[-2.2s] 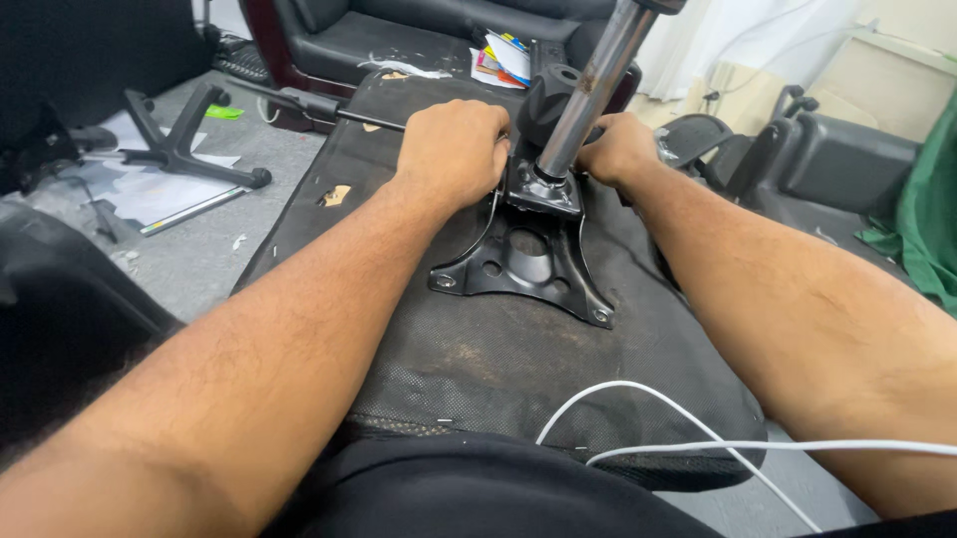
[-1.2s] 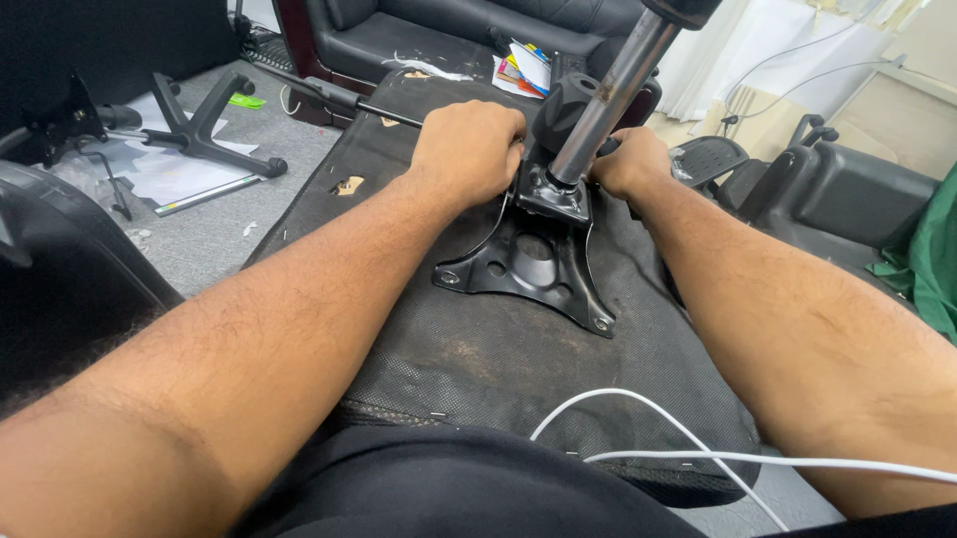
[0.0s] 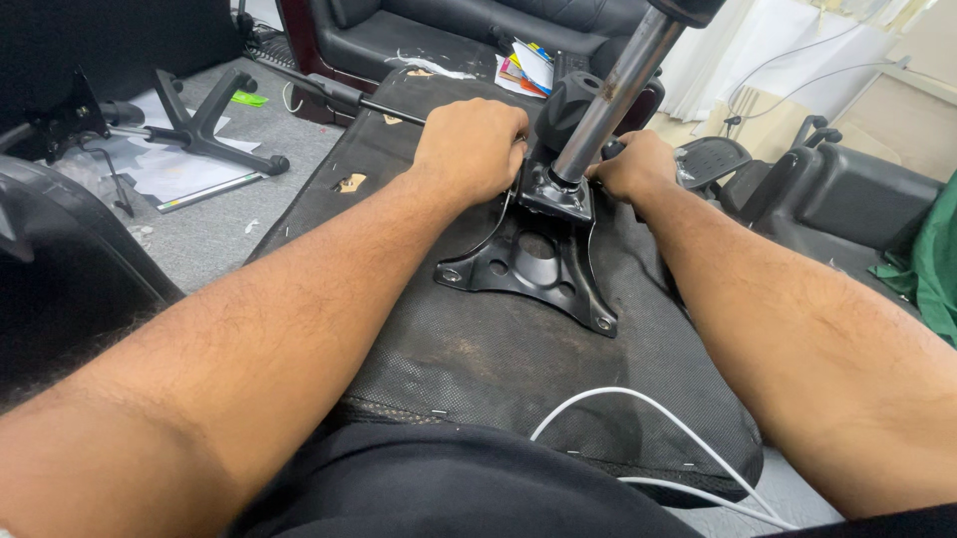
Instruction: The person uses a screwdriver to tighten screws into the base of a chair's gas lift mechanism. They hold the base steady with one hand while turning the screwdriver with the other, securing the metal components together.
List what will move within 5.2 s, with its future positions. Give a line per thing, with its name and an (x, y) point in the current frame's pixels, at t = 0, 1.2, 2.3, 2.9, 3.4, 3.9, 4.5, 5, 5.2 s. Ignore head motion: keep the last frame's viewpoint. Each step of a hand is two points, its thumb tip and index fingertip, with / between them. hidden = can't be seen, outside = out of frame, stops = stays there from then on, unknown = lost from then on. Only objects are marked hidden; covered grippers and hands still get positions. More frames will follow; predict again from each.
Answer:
black-handled screwdriver: (613, 151) (612, 146) (613, 147) (642, 216) (648, 225) (647, 222) stops

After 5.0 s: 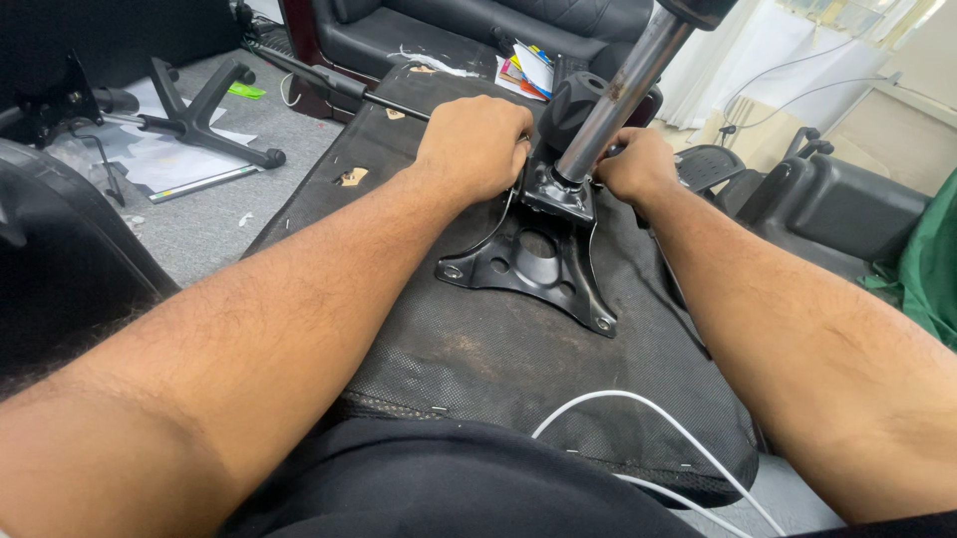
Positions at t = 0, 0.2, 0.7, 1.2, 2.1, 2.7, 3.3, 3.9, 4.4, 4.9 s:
black-handled screwdriver: (643, 221) (645, 224) (654, 235) (650, 231) (652, 227) (656, 223) (662, 228) (668, 239) stops
right hand: (589, 170)/(601, 160) (589, 170)/(607, 163) (592, 165)/(619, 174) (591, 168)/(615, 183) (597, 172)/(602, 171) (597, 169)/(613, 169) (599, 167)/(621, 173) (598, 175)/(613, 181) (596, 172)/(619, 176) (596, 173)/(618, 175)

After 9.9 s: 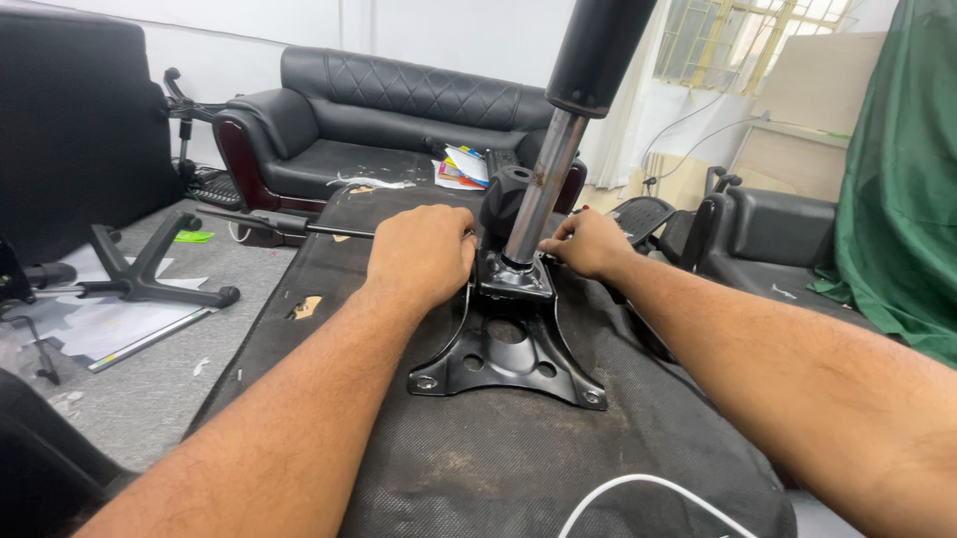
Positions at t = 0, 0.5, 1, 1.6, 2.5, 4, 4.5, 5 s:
black-handled screwdriver: hidden (616, 300) (627, 304) (620, 299) (658, 296) (653, 412) (641, 409) (641, 409)
pair of silver bolts: hidden hidden hidden hidden hidden (492, 316) (508, 370) (494, 461)
single silver bolt: hidden hidden hidden hidden (559, 224) (524, 300) hidden hidden
left hand: (472, 240)/(463, 237) (469, 243)/(462, 239) (471, 243)/(463, 239) (466, 243)/(461, 237) (462, 247)/(458, 242) (514, 326)/(513, 311) (514, 393)/(517, 365) (527, 370)/(523, 350)
right hand: (541, 248)/(557, 252) (540, 249)/(557, 252) (541, 251)/(552, 249) (537, 250)/(551, 254) (569, 221)/(563, 224) (534, 303)/(528, 292) (537, 304)/(530, 298) (544, 301)/(533, 294)

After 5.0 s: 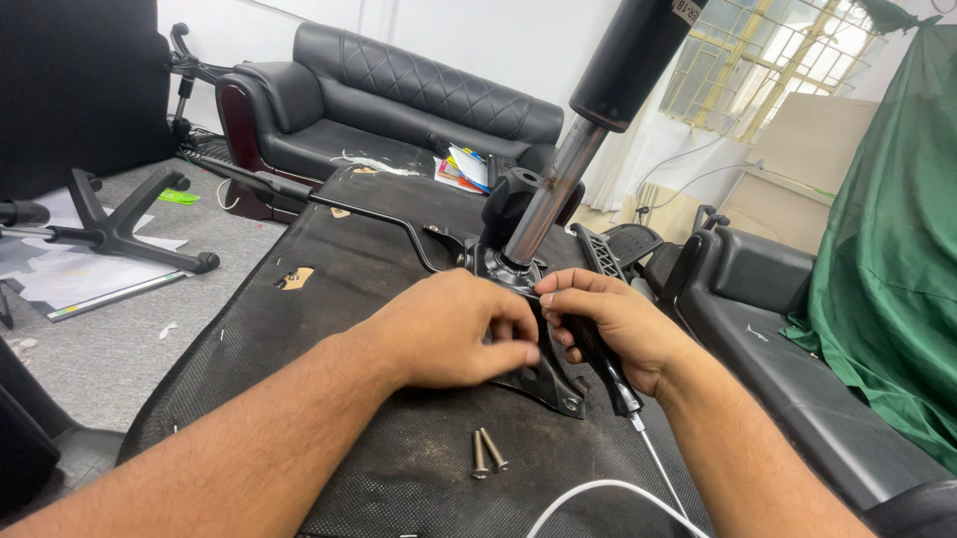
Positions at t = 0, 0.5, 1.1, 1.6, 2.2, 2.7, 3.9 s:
black-handled screwdriver: (634, 415) (632, 296) (577, 178) (482, 154) (691, 194) (609, 294) (610, 299)
left hand: (531, 362)/(528, 342) (462, 185)/(460, 169) (497, 205)/(498, 211) (481, 189)/(467, 190) (428, 205)/(456, 191) (424, 217)/(428, 201) (428, 223)/(430, 202)
right hand: (552, 298)/(541, 291) (678, 175)/(668, 151) (707, 142)/(756, 105) (522, 108)/(561, 2) (812, 89)/(875, 26) (570, 176)/(558, 196) (562, 183)/(554, 199)

